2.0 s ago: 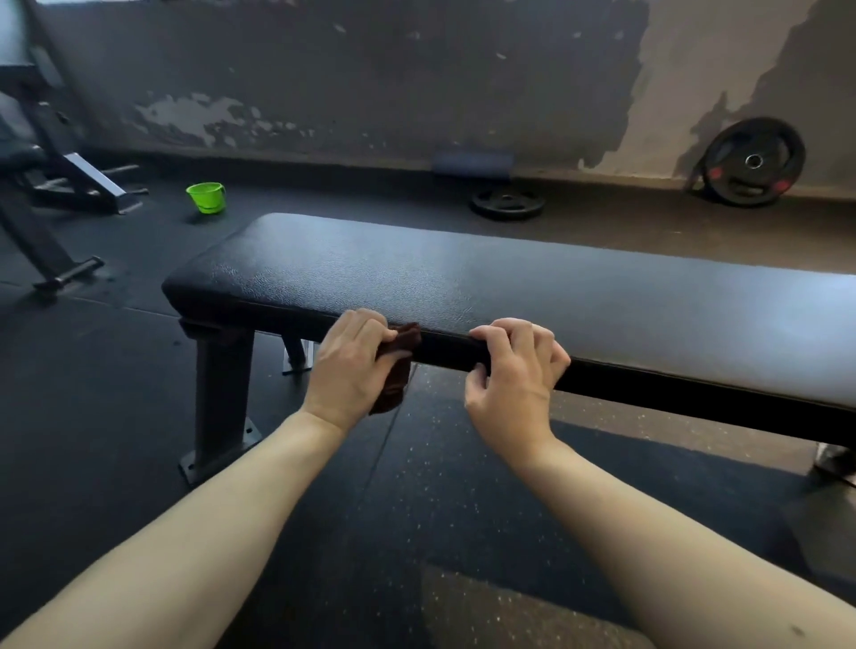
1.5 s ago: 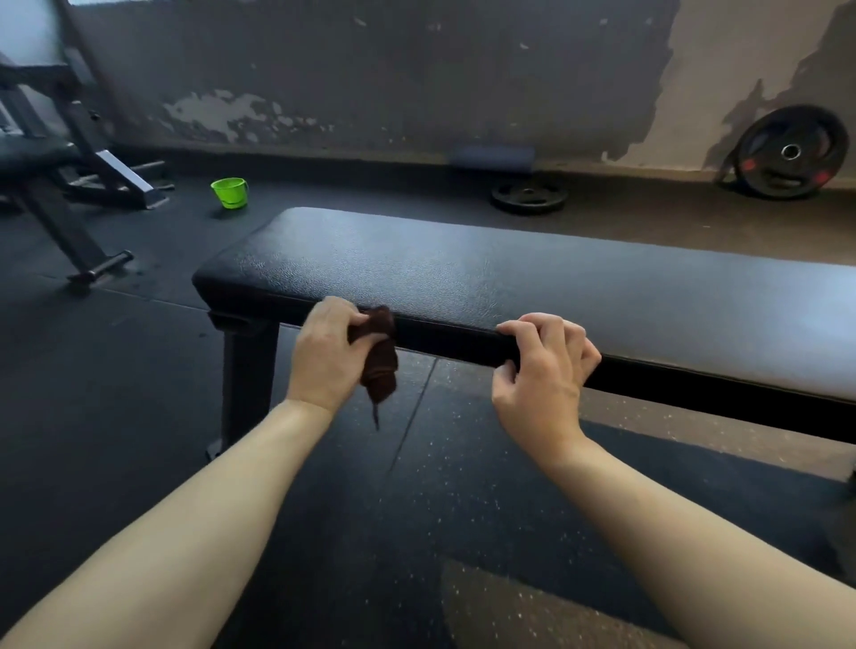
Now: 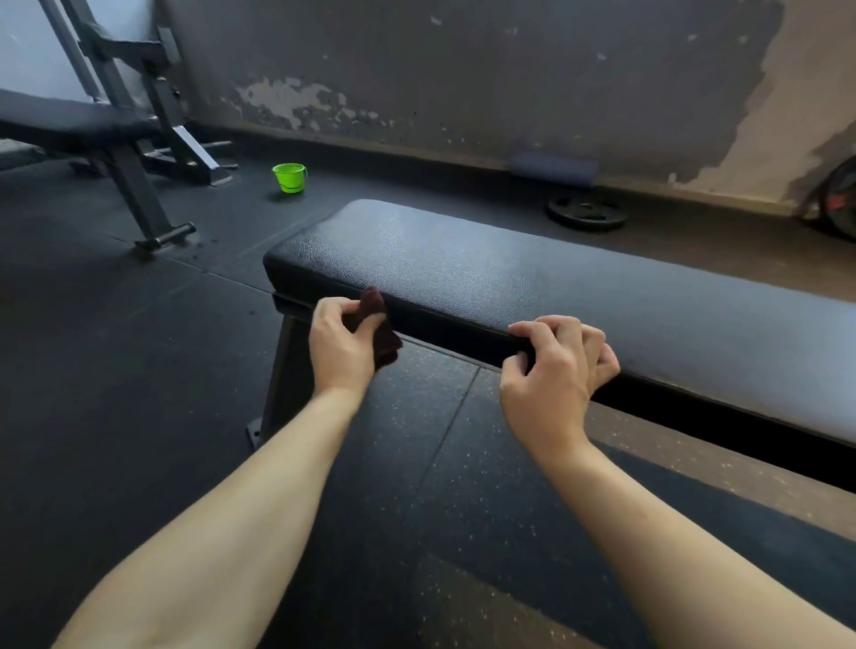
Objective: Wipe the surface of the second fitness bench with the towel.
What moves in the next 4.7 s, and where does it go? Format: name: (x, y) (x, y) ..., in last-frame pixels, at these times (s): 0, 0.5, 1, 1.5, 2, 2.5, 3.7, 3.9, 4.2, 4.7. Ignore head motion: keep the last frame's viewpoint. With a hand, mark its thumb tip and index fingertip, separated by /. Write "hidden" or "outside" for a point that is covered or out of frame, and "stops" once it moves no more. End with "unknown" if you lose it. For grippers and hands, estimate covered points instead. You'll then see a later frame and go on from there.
small dark red-brown towel: (376, 329) (409, 349) (338, 325) (360, 331) (278, 276) (338, 309) (330, 300) (375, 316) (319, 297) (359, 318)
left hand: (377, 315)/(360, 312) (406, 329)/(394, 322) (330, 305)/(315, 306) (353, 311)/(341, 307) (258, 251)/(245, 257) (306, 282)/(302, 290) (296, 283)/(296, 292) (341, 298)/(337, 305) (281, 276)/(279, 285) (323, 291)/(319, 301)
right hand: (521, 357)/(510, 333) (490, 346)/(476, 327) (425, 319)/(421, 302) (424, 325)/(422, 305) stops

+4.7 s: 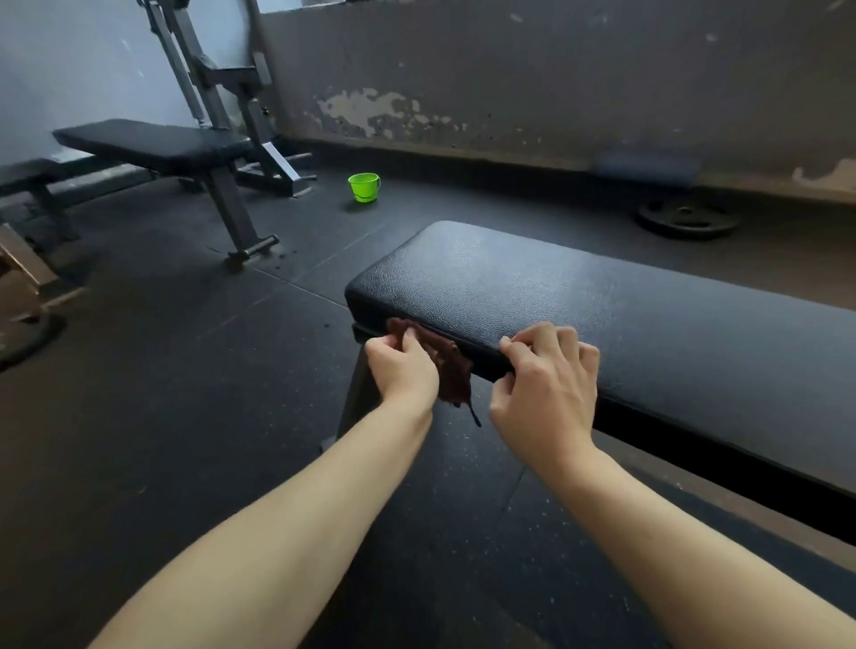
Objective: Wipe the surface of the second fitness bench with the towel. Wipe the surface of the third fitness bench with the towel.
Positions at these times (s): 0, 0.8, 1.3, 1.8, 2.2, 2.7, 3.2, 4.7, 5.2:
small dark red-brown towel: (440, 359) hidden hidden outside outside outside outside (351, 263) (382, 270)

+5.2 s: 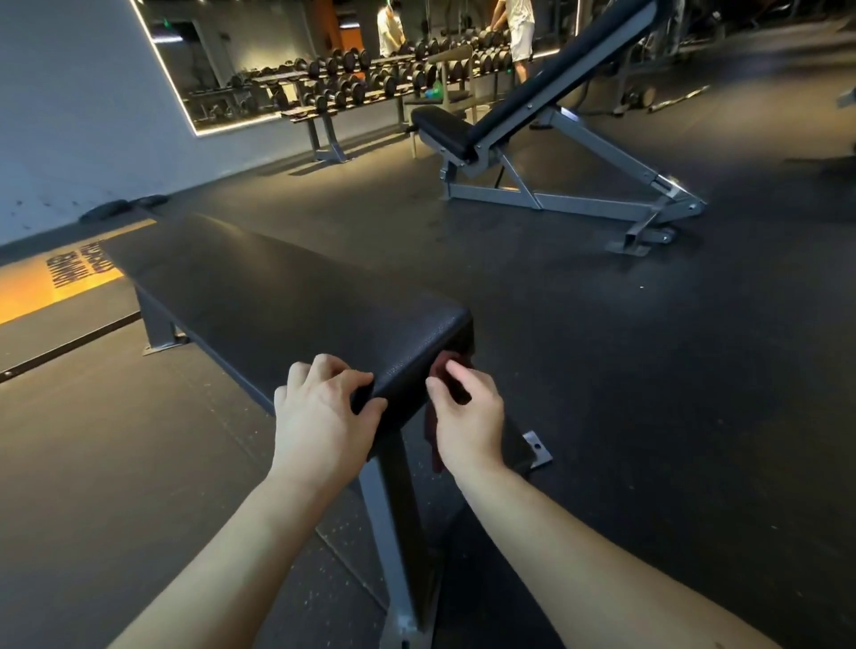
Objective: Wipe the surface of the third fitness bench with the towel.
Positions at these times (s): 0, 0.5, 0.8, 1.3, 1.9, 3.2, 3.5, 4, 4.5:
small dark red-brown towel: (443, 391) (463, 358) (448, 356) (458, 358) (440, 372) (378, 441) (370, 443) (347, 467) (345, 486)
left hand: (379, 391)/(367, 370) (380, 388)/(367, 367) (379, 396)/(372, 364) (344, 423)/(352, 385) (331, 440)/(326, 408) (315, 432)/(324, 409) (310, 432)/(308, 405) stops
right hand: (436, 376)/(446, 357) (468, 336)/(464, 330) (447, 355)/(446, 347) (463, 346)/(463, 335) (440, 361)/(439, 351) (378, 429)/(381, 416) (371, 432)/(372, 419) (339, 465)/(338, 455) (339, 475)/(338, 462)

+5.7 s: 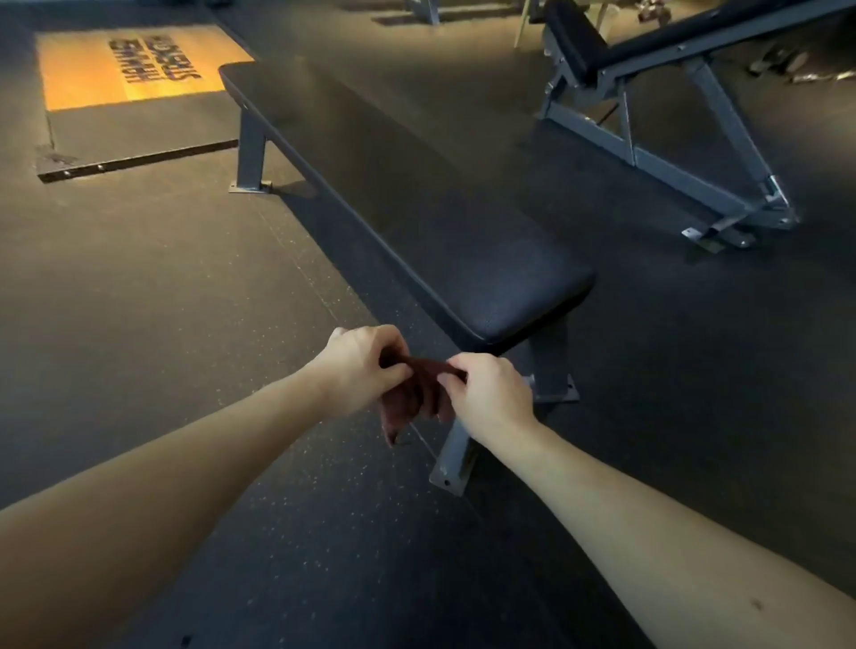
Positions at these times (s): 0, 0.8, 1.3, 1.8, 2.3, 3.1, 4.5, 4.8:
small dark red-brown towel: (416, 393) outside outside (271, 1) (366, 258) (452, 347) (447, 332) (428, 320)
left hand: (407, 367)/(402, 364) outside outside outside/(297, 8) (375, 237)/(387, 235) (425, 282)/(435, 277) (390, 252)/(403, 252) (388, 247)/(400, 240)
right hand: (441, 372)/(442, 373) outside outside outside (387, 266)/(405, 265) (469, 346)/(489, 346) (458, 338)/(466, 337) (438, 321)/(460, 330)

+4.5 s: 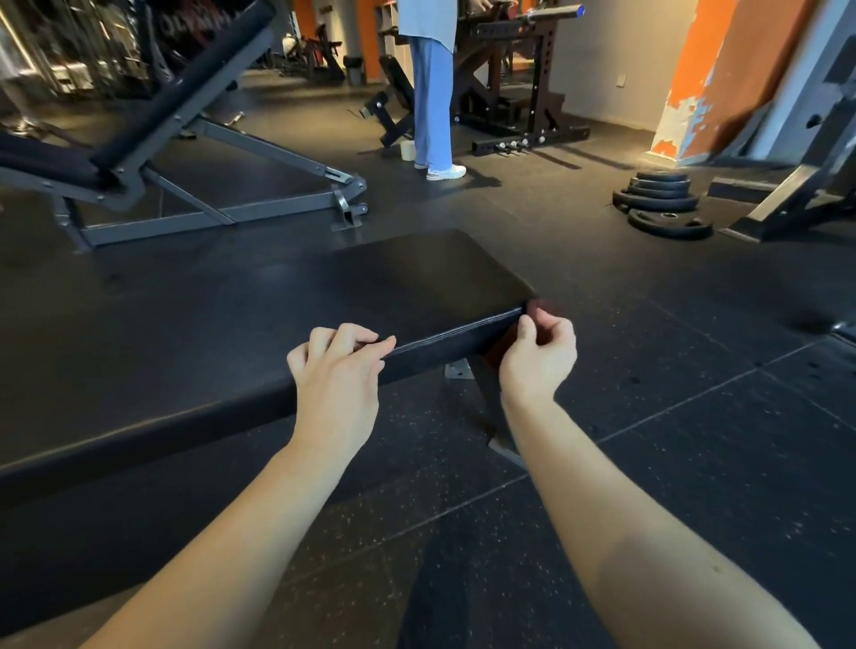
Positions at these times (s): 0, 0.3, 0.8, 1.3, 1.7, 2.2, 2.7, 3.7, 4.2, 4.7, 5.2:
small dark red-brown towel: (510, 337) (482, 355) (475, 361) (466, 370) (407, 396) (425, 385) (459, 372) (426, 383) (337, 423) (293, 438) (352, 410)
left hand: (371, 364)/(388, 345) (364, 362)/(370, 340) (366, 365)/(363, 343) (366, 364)/(363, 343) (364, 363)/(365, 345) (322, 373)/(325, 358) (324, 374)/(325, 360) (324, 375)/(325, 360) (277, 392)/(279, 378) (244, 408)/(247, 386) (234, 411)/(234, 391)
right hand: (533, 321)/(534, 315) (502, 337)/(522, 318) (496, 341)/(504, 330) (480, 344)/(488, 333) (429, 359)/(436, 354) (451, 347)/(454, 344) (478, 337)/(478, 334) (455, 346)/(458, 345) (361, 385)/(366, 386) (321, 397)/(324, 394) (380, 372)/(384, 370)

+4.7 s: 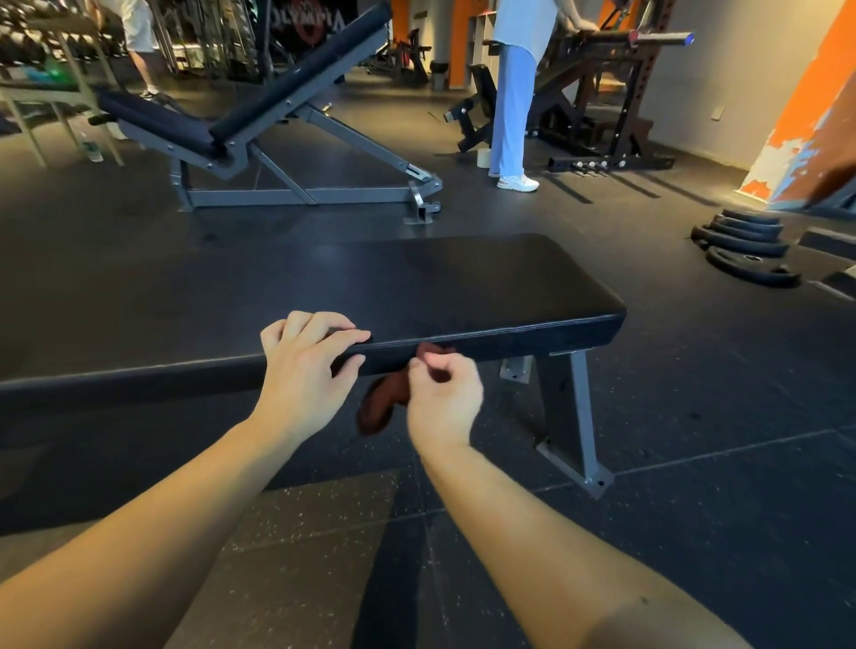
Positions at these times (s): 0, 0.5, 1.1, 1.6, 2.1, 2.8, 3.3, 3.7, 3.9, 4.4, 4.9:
small dark red-brown towel: (392, 391) (443, 378) (461, 376) (572, 356) (538, 364) (374, 417) (254, 466) (280, 474) (254, 487) (263, 503) (328, 516)
left hand: (356, 357)/(362, 338) (348, 358)/(351, 340) (363, 357)/(363, 341) (370, 353)/(371, 342) (372, 353)/(372, 341) (339, 357)/(345, 346) (237, 423)/(247, 419) (251, 430)/(248, 443) (247, 427)/(239, 440) (274, 450)/(265, 452) (332, 455)/(324, 453)
right hand: (420, 361)/(424, 358) (474, 349)/(478, 347) (488, 343)/(494, 347) (606, 333)/(607, 325) (573, 336)/(575, 336) (390, 377)/(392, 370) (259, 423)/(255, 409) (262, 444)/(278, 424) (255, 471)/(261, 450) (288, 499)/(285, 497) (358, 493)/(351, 491)

